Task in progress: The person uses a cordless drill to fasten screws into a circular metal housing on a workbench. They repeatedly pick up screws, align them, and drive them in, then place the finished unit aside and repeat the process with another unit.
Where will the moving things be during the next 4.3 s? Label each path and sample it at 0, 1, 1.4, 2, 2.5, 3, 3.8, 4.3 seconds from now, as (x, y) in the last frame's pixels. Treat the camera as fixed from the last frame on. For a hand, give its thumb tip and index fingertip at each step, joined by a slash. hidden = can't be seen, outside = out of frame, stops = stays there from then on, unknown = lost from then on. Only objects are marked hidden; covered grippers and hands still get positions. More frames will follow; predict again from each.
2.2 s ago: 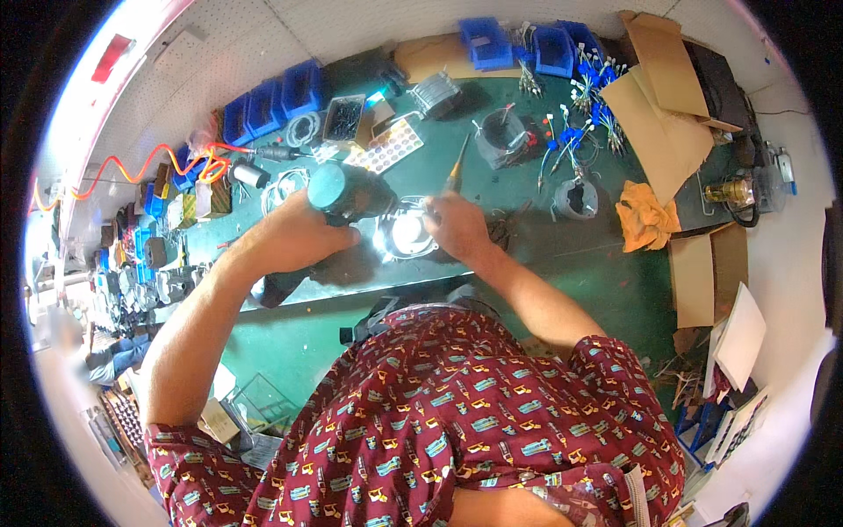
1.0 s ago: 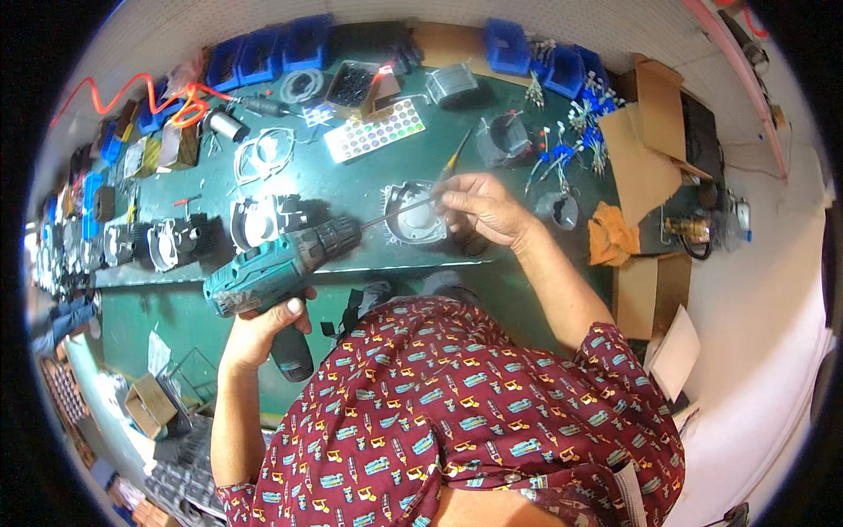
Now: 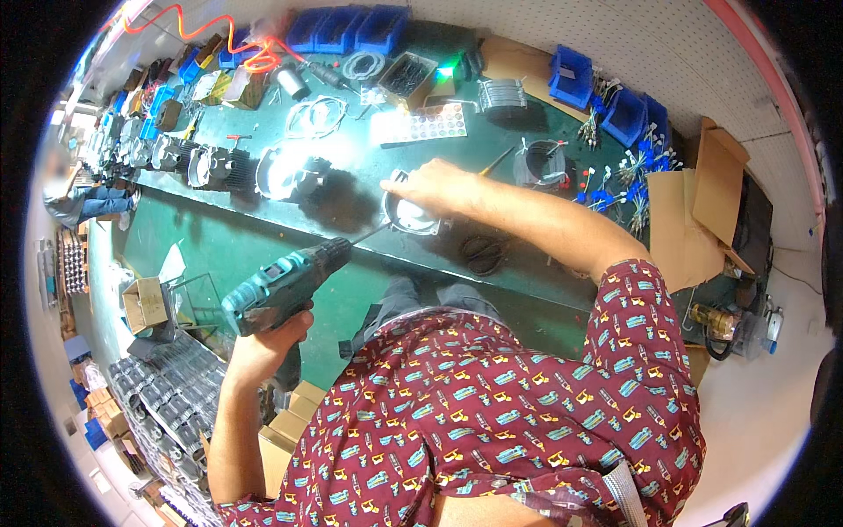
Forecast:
teal cordless drill: (279, 290) (307, 260) (326, 250) (319, 259) (315, 260) (310, 267) (271, 280) (273, 291)
left hand: (308, 318)/(305, 301) (321, 295)/(328, 259) (337, 283)/(333, 265) (331, 291)/(329, 272) (333, 290)/(335, 264) (327, 299)/(332, 266) (303, 310)/(298, 286) (302, 320)/(300, 297)
right hand: (422, 209)/(384, 183) (419, 210)/(388, 187) (416, 209)/(387, 185) (414, 204)/(390, 187) (422, 209)/(388, 186) (422, 209)/(389, 185) (430, 190)/(418, 192) (428, 196)/(422, 196)

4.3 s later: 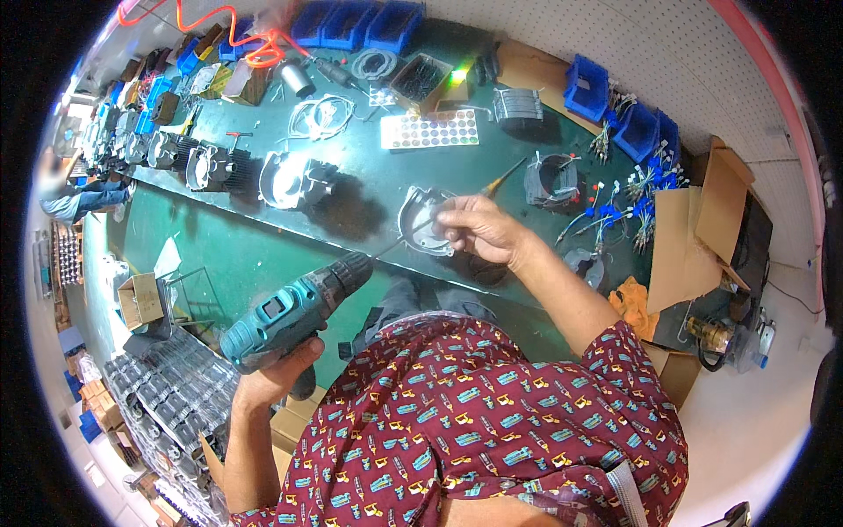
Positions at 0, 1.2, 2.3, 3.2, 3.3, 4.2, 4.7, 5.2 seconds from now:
teal cordless drill: (287, 316) (313, 281) (366, 203) (288, 276) (289, 276) (408, 236) (489, 204) (498, 217)
left hand: (319, 346)/(314, 321) (331, 308)/(327, 289) (342, 241)/(355, 208) (328, 303)/(323, 280) (329, 300)/(325, 278) (372, 253)/(377, 222) (402, 197)/(407, 170) (404, 203)/(408, 181)
right hand: (443, 217)/(436, 215) (445, 206)/(455, 183) (448, 208)/(441, 193) (464, 176)/(453, 178) (465, 176)/(450, 183) (448, 213)/(448, 197) stops

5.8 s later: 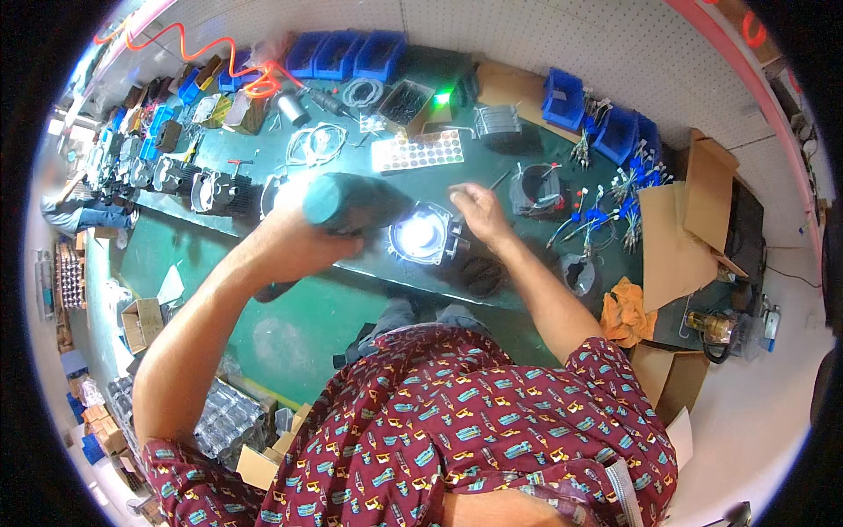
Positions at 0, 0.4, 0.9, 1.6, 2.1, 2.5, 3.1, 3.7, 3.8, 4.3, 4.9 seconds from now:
teal cordless drill: (346, 204) (285, 249) (340, 255) (361, 266) stops
round metal end cover with cylindrical rotor: (420, 233) (420, 233) (420, 233) (422, 234) (430, 230) (379, 195) (380, 197) (375, 202) (377, 200) (368, 198) (367, 196)
left hand: (359, 244)/(369, 205) (324, 280)/(319, 269) (357, 281)/(351, 261) (424, 250)/(415, 224) (431, 242)/(419, 212) (356, 206)/(346, 189) (352, 212)/(346, 197) (343, 212)/(361, 211) (341, 210)/(360, 210) (331, 204)/(356, 214) (332, 201)/(347, 226)
right hand: (451, 197)/(449, 191) (449, 181)/(444, 185) (443, 190)/(447, 196) (441, 207)/(441, 207) (455, 186)/(450, 199) (466, 186)/(462, 193) (451, 189)/(445, 193) (442, 195)/(438, 198) stops

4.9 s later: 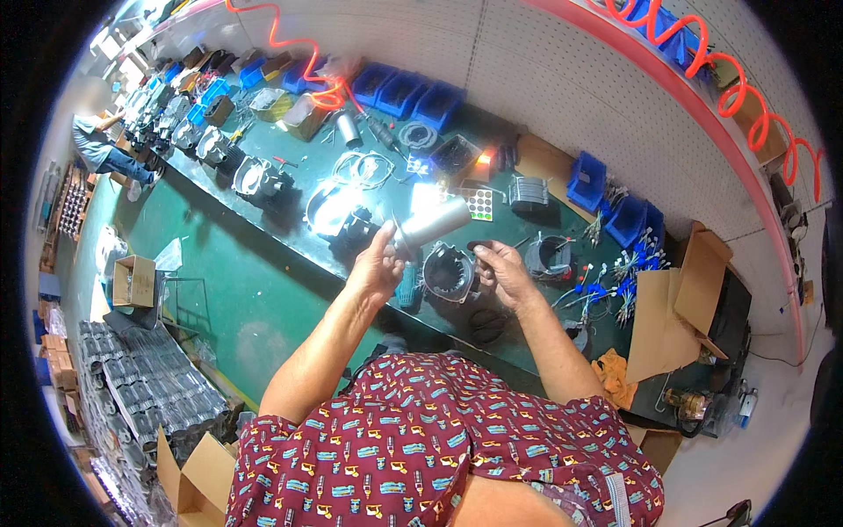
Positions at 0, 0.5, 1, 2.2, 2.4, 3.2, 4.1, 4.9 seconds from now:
round metal end cover with cylindrical rotor: (424, 227) (416, 222) (409, 220) (430, 231) (430, 229) (425, 267) (451, 273) (451, 275)
left hand: (386, 223)/(391, 249) (379, 217)/(392, 246) (372, 223)/(403, 240) (397, 223)/(390, 240) (397, 221)/(391, 239) (421, 283)/(418, 250) (447, 286)/(448, 257) (448, 289)/(448, 262)
right hand: (478, 248)/(473, 250) (476, 250)/(470, 250) (472, 251)/(465, 249) (474, 255)/(468, 253) (475, 255)/(467, 253) (485, 247)/(480, 247) (460, 255)/(452, 242) (464, 257)/(460, 244)

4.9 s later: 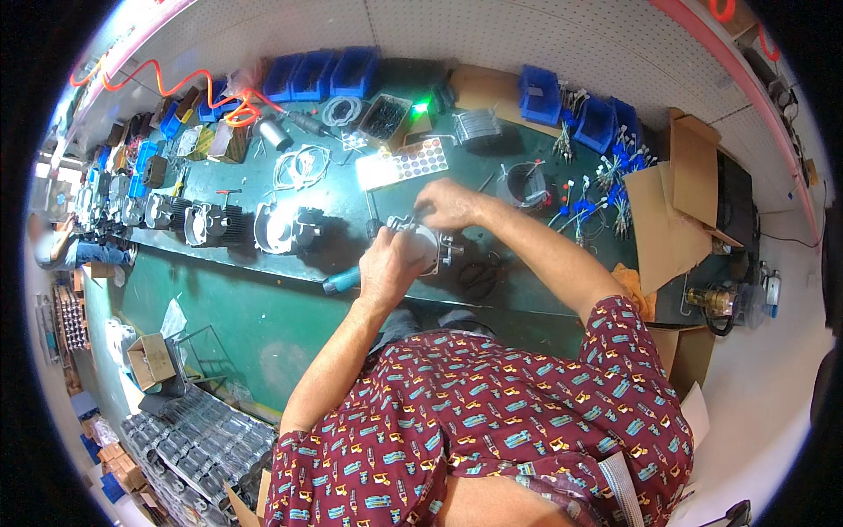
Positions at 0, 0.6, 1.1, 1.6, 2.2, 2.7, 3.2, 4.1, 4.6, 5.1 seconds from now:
teal cordless drill: (346, 278) (346, 278) (346, 278) (346, 278) (346, 278) (346, 278) (346, 278) (377, 264) (338, 281) (316, 315)
left hand: (420, 261)/(409, 234) (419, 261)/(410, 232) (417, 260)/(411, 233) (420, 262)/(412, 236) (422, 262)/(413, 233) (420, 259)/(414, 232) (419, 262)/(412, 233) (364, 287)/(363, 254) (346, 304)/(338, 278) (347, 334)/(343, 319)
right hand: (426, 222)/(419, 208) (419, 220)/(418, 214) (418, 224)/(414, 212) (417, 221)/(420, 215) (441, 226)/(444, 225) (442, 220)/(443, 225) (418, 222)/(417, 218) (480, 232)/(471, 230) (462, 232)/(455, 235) (443, 223)/(436, 224)

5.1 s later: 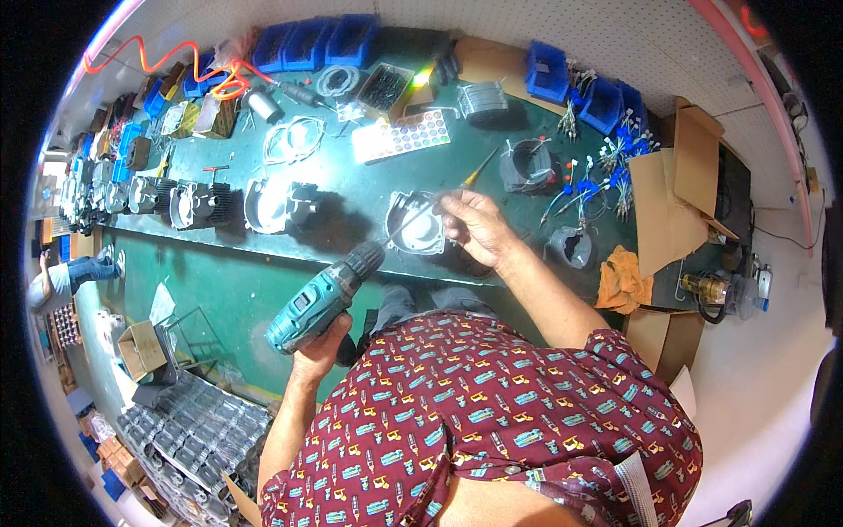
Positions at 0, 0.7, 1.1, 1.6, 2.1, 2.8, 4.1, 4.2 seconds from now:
teal cordless drill: (316, 303) (296, 294) (304, 281) (331, 208) (390, 162) (317, 227) (277, 296) (278, 300)
left hand: (346, 318)/(341, 303) (325, 313)/(322, 294) (328, 296)/(326, 289) (350, 240)/(355, 210) (377, 207)/(382, 181) (342, 266)/(340, 231) (310, 322)/(306, 301) (308, 323)/(305, 303)
right hand: (449, 200)/(441, 201) (441, 195)/(433, 198) (439, 215)/(438, 194) (440, 213)/(431, 197) (437, 215)/(426, 198) (479, 190)/(472, 178) (437, 194)/(420, 188) (433, 195)/(416, 187)

